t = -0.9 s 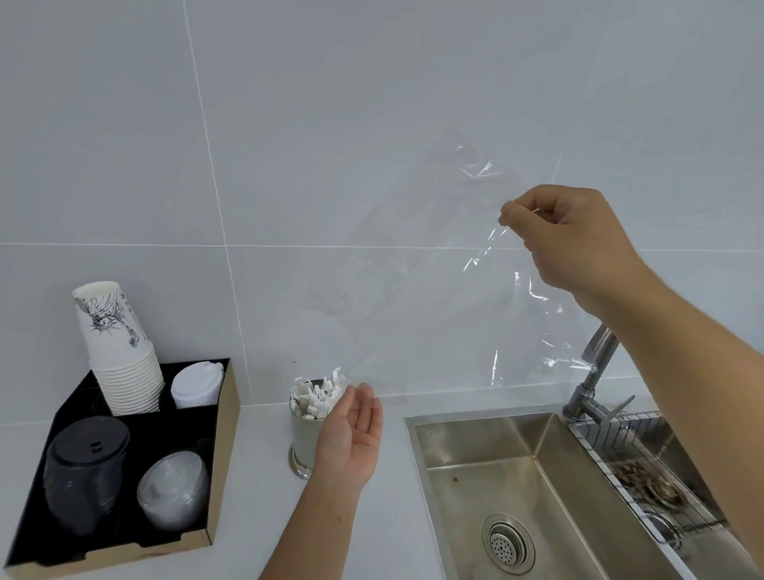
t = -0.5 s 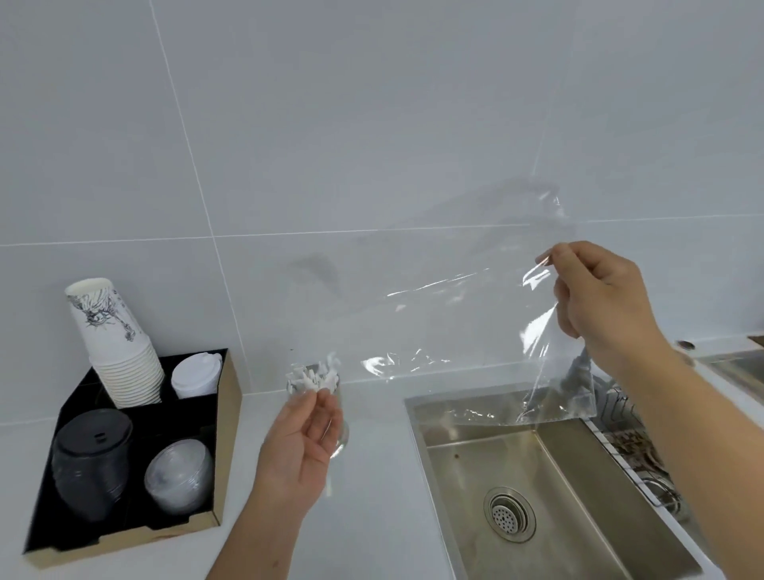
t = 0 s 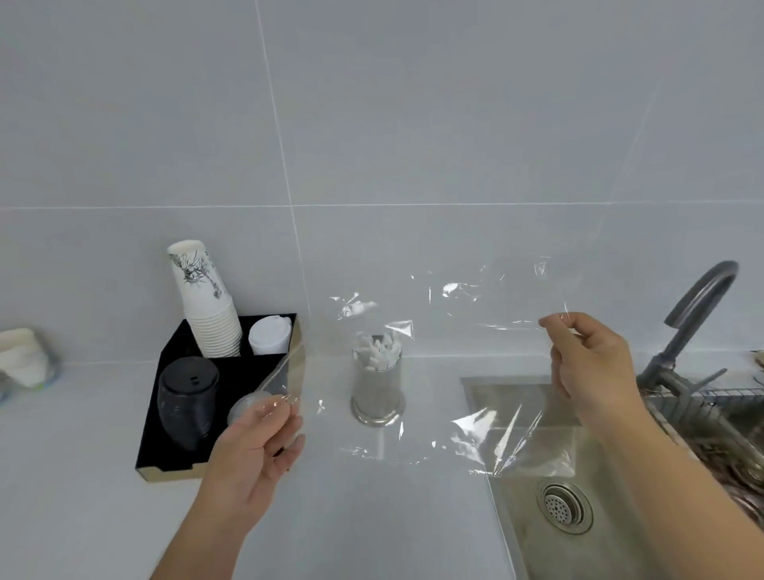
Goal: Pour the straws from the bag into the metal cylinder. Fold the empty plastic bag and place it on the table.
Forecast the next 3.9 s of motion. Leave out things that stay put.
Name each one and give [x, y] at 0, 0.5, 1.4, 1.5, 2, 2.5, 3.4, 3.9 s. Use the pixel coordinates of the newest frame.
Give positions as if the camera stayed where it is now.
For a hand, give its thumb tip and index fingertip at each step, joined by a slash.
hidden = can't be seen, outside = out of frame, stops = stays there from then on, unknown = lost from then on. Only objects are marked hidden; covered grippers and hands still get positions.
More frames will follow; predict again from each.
clear plastic bag: [424, 373] [336, 463] outside outside outside outside outside outside
left hand: [289, 405]/[292, 402] [164, 527]/[176, 508] outside outside outside [270, 510]/[287, 480] [290, 502]/[315, 471] [252, 516]/[270, 483]
right hand: [548, 320]/[540, 328] [451, 399]/[440, 408] [364, 526]/[358, 533] [348, 534]/[344, 525] outside/[320, 542] outside/[292, 550] outside outside

